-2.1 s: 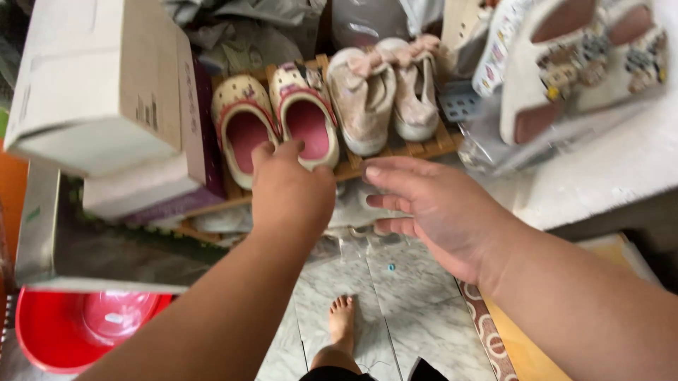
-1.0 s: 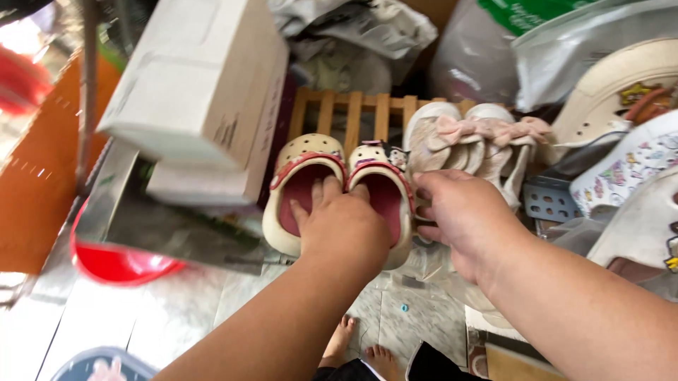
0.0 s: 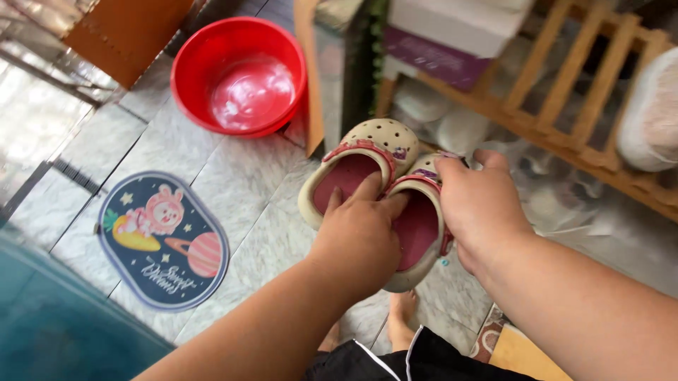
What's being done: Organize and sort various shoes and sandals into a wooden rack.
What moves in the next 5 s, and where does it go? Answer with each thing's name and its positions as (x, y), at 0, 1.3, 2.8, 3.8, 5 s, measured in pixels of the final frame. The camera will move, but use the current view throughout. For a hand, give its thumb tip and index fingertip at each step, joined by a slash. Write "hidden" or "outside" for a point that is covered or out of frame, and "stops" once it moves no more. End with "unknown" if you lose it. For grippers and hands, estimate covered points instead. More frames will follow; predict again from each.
cream clog with pink insole: (355, 169) (138, 300) stops
cream clog with pink insole: (418, 222) (327, 266) stops
pale pink shoe with bow: (651, 111) hidden (613, 136) (317, 185) (253, 247)
pale pink shoe with bow: hidden hidden (664, 164) (387, 192) (288, 227)
left hand: (389, 234)/(407, 200) (283, 201)/(277, 158) (602, 192)/(600, 185) (300, 237)/(301, 237) (348, 219)/(357, 203)
right hand: (444, 157)/(473, 153) (283, 169)/(305, 160) (639, 201)/(645, 199) (332, 234)/(331, 230) (362, 217)/(360, 211)

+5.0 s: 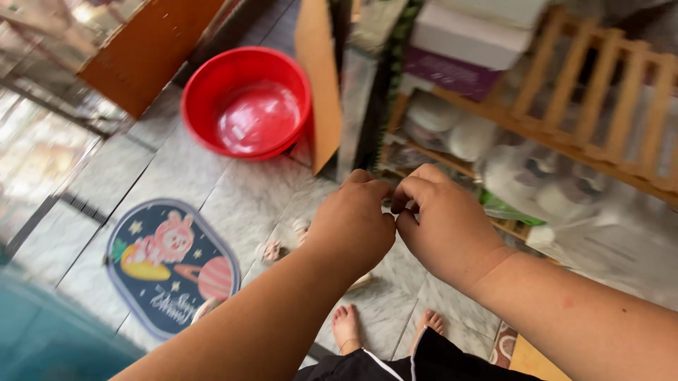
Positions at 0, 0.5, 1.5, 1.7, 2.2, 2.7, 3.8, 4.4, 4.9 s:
white and brown slide sandal with charms: outside outside outside outside outside (489, 207) (303, 244) hidden hidden
white and brown slide sandal with charms: hidden outside outside outside outside (524, 257) hidden (393, 257) (393, 257)
left hand: (388, 220)/(393, 203) (674, 253)/(677, 228) outside outside outside (488, 215)/(472, 180) (280, 207)/(276, 186) (345, 196)/(344, 180) (505, 172)/(498, 151)
right hand: (404, 216)/(400, 210) outside outside outside outside (559, 233)/(564, 238) (345, 216)/(356, 223) (367, 207)/(370, 213) (524, 158)/(520, 157)

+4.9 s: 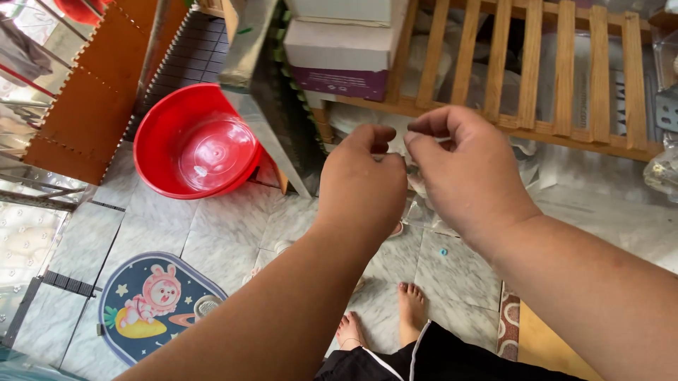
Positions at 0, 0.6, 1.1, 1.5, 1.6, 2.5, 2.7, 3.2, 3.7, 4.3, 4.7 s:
white power adapter box: (341, 11) (341, 11) (341, 11) outside outside outside outside outside stops
left hand: (395, 155)/(394, 134) (505, 97)/(494, 73) (449, 40)/outside (369, 27)/outside (364, 27)/outside (328, 17)/outside (339, 12)/outside outside outside outside outside
right hand: (409, 137)/(412, 135) (519, 81)/(508, 82) (488, 50)/(479, 54) (389, 23)/(395, 46) (376, 12)/(378, 41) (345, 14)/(350, 40) (359, 20)/(353, 49) outside outside outside outside

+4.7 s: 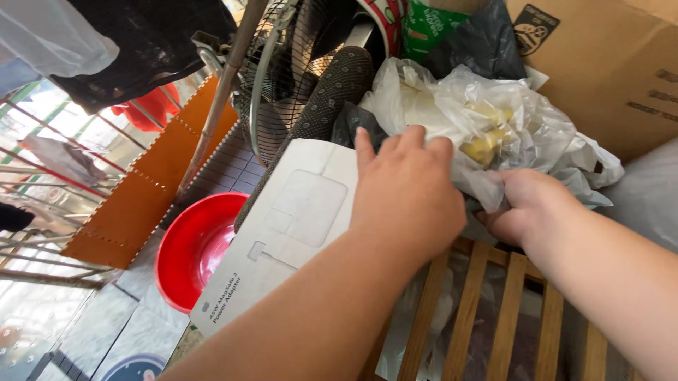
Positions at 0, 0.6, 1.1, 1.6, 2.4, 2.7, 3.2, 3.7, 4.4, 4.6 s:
bundle of plastic bags with yellow contents: (482, 127) (518, 166) (535, 170) (532, 194) (554, 283) (567, 311) (574, 301) (576, 299) (588, 311) (609, 339)
left hand: (448, 193)/(439, 161) (529, 194)/(458, 181) (594, 162)/(560, 172) (535, 217)/(518, 212) (529, 328)/(530, 330) (521, 339)/(506, 329) (543, 295)/(525, 276) (552, 288)/(522, 263) (582, 249)/(576, 212) (496, 197)/(492, 153)
right hand: (485, 174)/(477, 170) (558, 242)/(540, 233) (595, 266)/(576, 258) (672, 264)/(599, 249) outside outside outside (658, 362)/(640, 305) (642, 336)/(632, 289) (610, 349)/(589, 281)

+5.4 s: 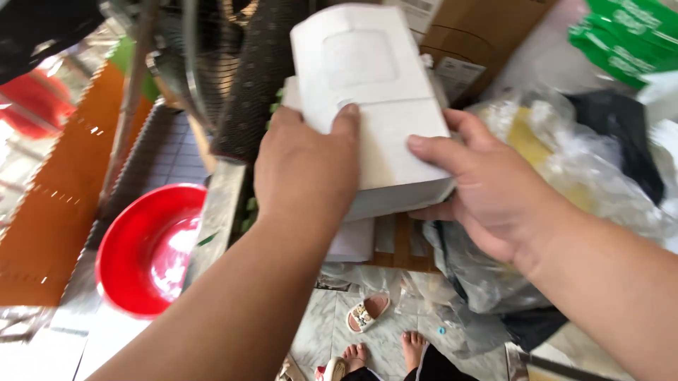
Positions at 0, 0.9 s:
white power adapter box: (371, 106) (561, 156)
left hand: (352, 112)/(302, 130) (424, 186)/(393, 136)
right hand: (415, 143)/(420, 120) (476, 179)/(504, 121)

